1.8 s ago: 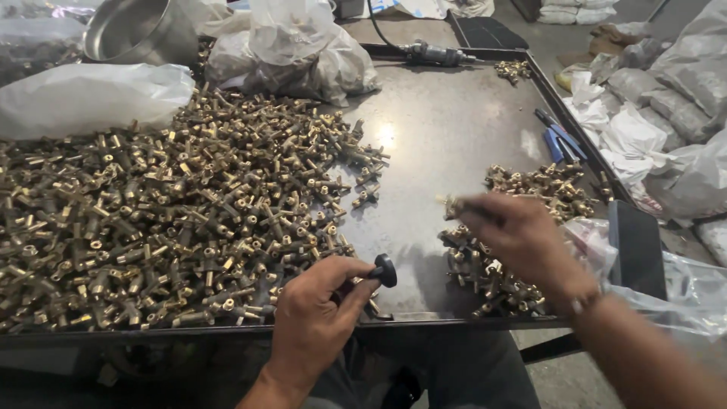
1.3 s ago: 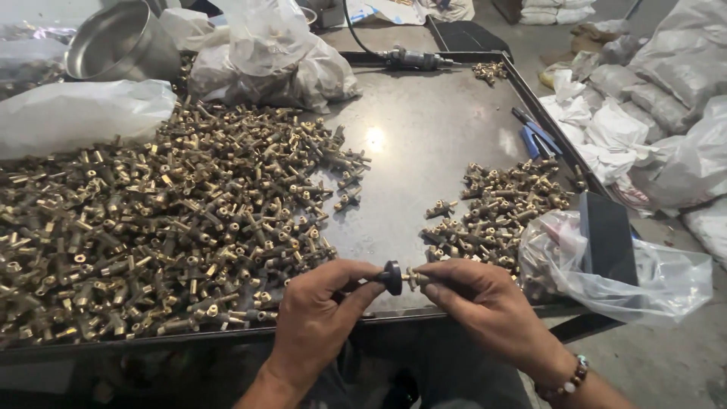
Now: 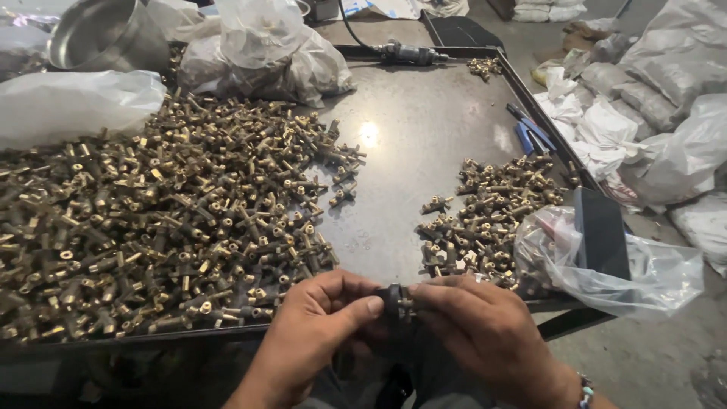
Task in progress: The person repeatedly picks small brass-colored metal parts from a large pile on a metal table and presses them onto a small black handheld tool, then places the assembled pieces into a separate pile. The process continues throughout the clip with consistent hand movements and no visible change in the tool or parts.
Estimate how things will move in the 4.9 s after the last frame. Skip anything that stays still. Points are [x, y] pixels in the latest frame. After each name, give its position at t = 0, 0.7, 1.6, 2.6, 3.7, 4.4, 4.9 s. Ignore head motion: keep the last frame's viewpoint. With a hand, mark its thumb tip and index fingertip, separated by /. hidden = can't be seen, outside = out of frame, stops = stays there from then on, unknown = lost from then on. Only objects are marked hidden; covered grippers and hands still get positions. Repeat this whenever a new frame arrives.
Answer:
black round knob tool: [392, 302] [399, 310] [352, 277] [396, 286] [379, 281] [369, 288] [385, 277]
small brass valve part: [410, 302] [424, 313] hidden hidden hidden hidden hidden
small brass valve part: hidden hidden hidden [422, 284] [436, 245] hidden hidden
left hand: [374, 306]/[382, 298] [378, 326]/[381, 309] [340, 288]/[337, 279] [383, 295]/[383, 280] [372, 298]/[370, 285] [361, 296]/[356, 288] [373, 287]/[371, 278]
right hand: [425, 315]/[418, 292] [436, 324]/[423, 312] [434, 203]/[429, 197] [434, 293]/[426, 277] [452, 251]/[437, 239] [419, 229]/[424, 220] [432, 273]/[420, 255]

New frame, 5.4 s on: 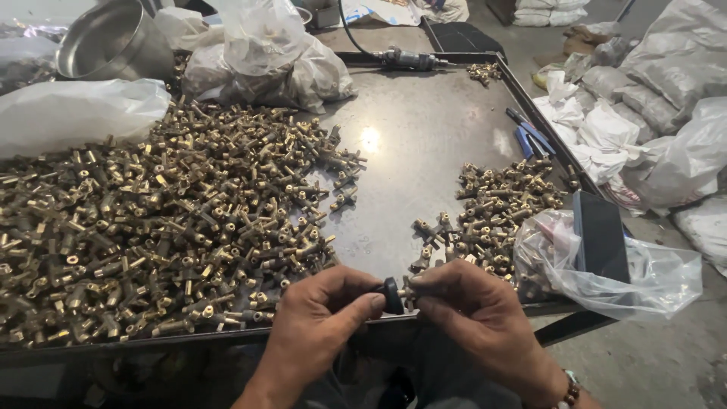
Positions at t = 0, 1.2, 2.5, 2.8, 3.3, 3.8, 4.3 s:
black round knob tool: [391, 295] [395, 300] [361, 281] [363, 278] [383, 282] [398, 302] [397, 301]
small brass valve part: hidden hidden hidden [423, 282] [412, 279] [413, 303] [420, 300]
left hand: [377, 300]/[380, 292] [380, 306]/[387, 295] [351, 293]/[347, 282] [353, 291]/[350, 282] [372, 291]/[372, 280] [384, 305]/[385, 290] [380, 309]/[387, 293]
right hand: [426, 305]/[419, 287] [424, 313]/[419, 295] [416, 266]/[423, 240] [432, 254]/[425, 260] [422, 294]/[418, 269] [421, 317]/[419, 286] [428, 311]/[427, 257]

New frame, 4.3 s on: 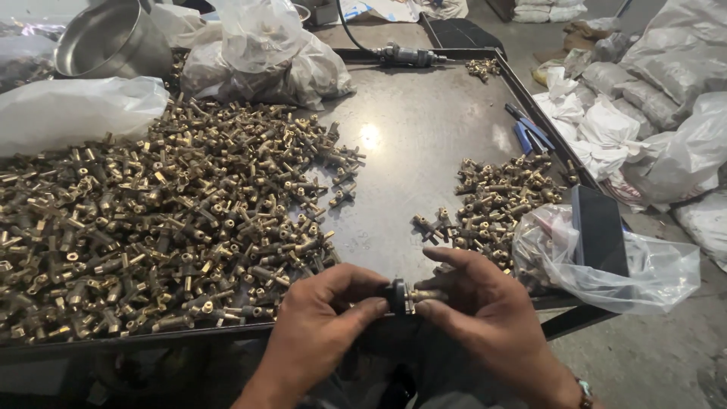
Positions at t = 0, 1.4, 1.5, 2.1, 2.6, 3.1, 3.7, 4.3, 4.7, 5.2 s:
black round knob tool: [396, 298] [368, 278] [364, 270] [369, 267] [372, 274] [371, 273] [385, 268] [375, 266] [374, 266] [366, 255]
small brass valve part: [428, 227] [413, 229] [407, 239] [398, 263] [393, 274] [391, 270] [399, 268] hidden hidden hidden
small brass valve part: hidden hidden hidden [446, 219] [446, 219] [446, 219] [446, 219] [446, 219] [423, 235] [392, 256]
left hand: [380, 306]/[386, 290] [358, 290]/[355, 279] [355, 284]/[355, 275] [357, 278]/[356, 267] [360, 271]/[358, 261] [357, 274]/[360, 270] [363, 282]/[374, 264] [362, 274]/[360, 264] [364, 276]/[360, 267] [357, 268]/[354, 258]
right hand: [428, 307]/[426, 254] [412, 229]/[416, 222] [416, 237]/[412, 231] [407, 264]/[401, 257] [398, 283]/[395, 271] [395, 282]/[397, 271] [407, 266]/[400, 267] [420, 180]/[421, 150] [428, 220]/[442, 212] [405, 251]/[395, 248]

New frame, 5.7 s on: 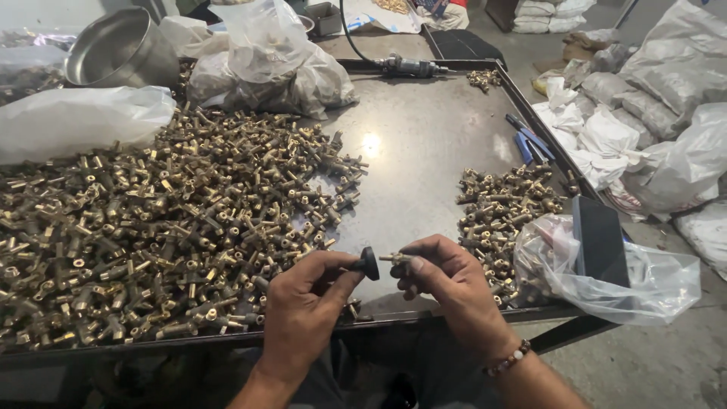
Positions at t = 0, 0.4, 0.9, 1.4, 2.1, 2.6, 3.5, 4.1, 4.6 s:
black round knob tool: [368, 264] [375, 267] [384, 274] [383, 278] [392, 271] [385, 276] [394, 270] [375, 279] [379, 282]
small brass valve part: [399, 262] [402, 270] [399, 274] [400, 277] [406, 274] [400, 278] [407, 272] hidden hidden
left hand: [360, 276]/[359, 263] [363, 276]/[363, 264] [369, 285]/[373, 268] [371, 284]/[370, 270] [375, 281]/[377, 265] [373, 283]/[372, 270] [378, 283]/[380, 270] [363, 290]/[362, 279] [369, 296]/[368, 283]
right hand: [414, 263]/[404, 257] [415, 266]/[403, 265] [408, 274]/[398, 272] [401, 289]/[396, 276] [409, 271]/[400, 268] [403, 281]/[395, 274] [413, 262]/[400, 262] [404, 216]/[392, 182] [444, 273]/[436, 261]

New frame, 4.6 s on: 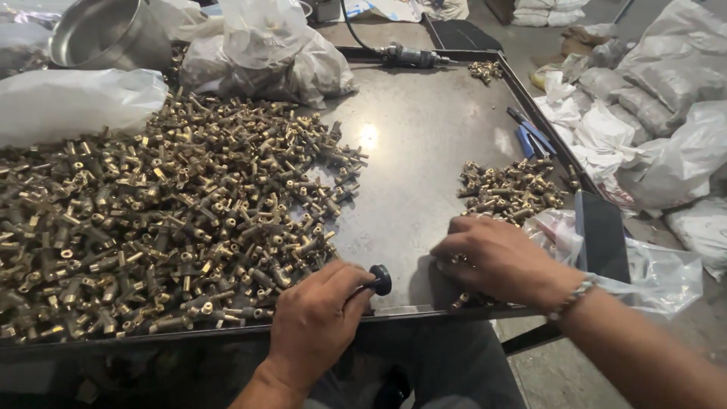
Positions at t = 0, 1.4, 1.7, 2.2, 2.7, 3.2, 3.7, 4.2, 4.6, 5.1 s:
black round knob tool: [379, 279] [391, 275] [382, 283] [400, 278] [376, 277] [379, 279] [368, 264] [373, 280] [385, 265] [387, 267]
small brass valve part: [457, 260] [405, 277] [400, 282] [417, 283] hidden hidden hidden hidden hidden hidden
small brass valve part: hidden hidden hidden hidden [444, 270] [437, 255] [397, 264] [391, 277] [406, 267] [386, 191]
left hand: [369, 293]/[368, 281] [377, 280]/[377, 264] [370, 276]/[371, 275] [381, 290]/[388, 277] [361, 286]/[362, 272] [369, 288]/[364, 276] [355, 272]/[352, 265] [362, 272]/[362, 268] [372, 275]/[376, 261] [375, 272]/[372, 263]
right hand: [445, 271]/[436, 258] [408, 284]/[400, 273] [404, 292]/[399, 279] [425, 270]/[417, 276] [425, 226]/[414, 195] [434, 265]/[442, 251] [409, 263]/[401, 256] [400, 287]/[393, 274] [408, 267]/[401, 259] [421, 223]/[413, 178]

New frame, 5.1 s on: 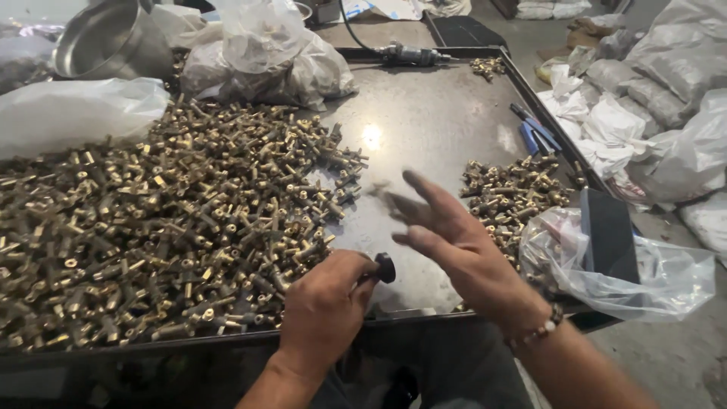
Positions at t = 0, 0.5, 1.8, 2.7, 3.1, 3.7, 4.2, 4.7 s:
black round knob tool: [384, 268] [383, 270] [372, 256] [372, 260] [375, 261] [380, 261] [393, 296] [400, 307]
small brass valve part: hidden hidden [441, 175] [426, 184] [430, 174] [409, 258] [411, 295] [422, 304]
small heap of brass parts: [507, 212] [497, 216] [466, 240] [461, 250] stops
left hand: [372, 274]/[369, 265] [376, 282]/[372, 275] [362, 269]/[357, 257] [363, 271]/[357, 262] [364, 272]/[358, 261] [365, 271]/[363, 258] [377, 302]/[375, 284] [379, 318]/[380, 297]
right hand: [417, 223]/[409, 178] [479, 241]/[480, 197] [401, 272]/[398, 242] [432, 188]/[432, 173] [428, 181]/[434, 173] [431, 265]/[421, 250] [421, 308]/[417, 291] [424, 318]/[417, 300]

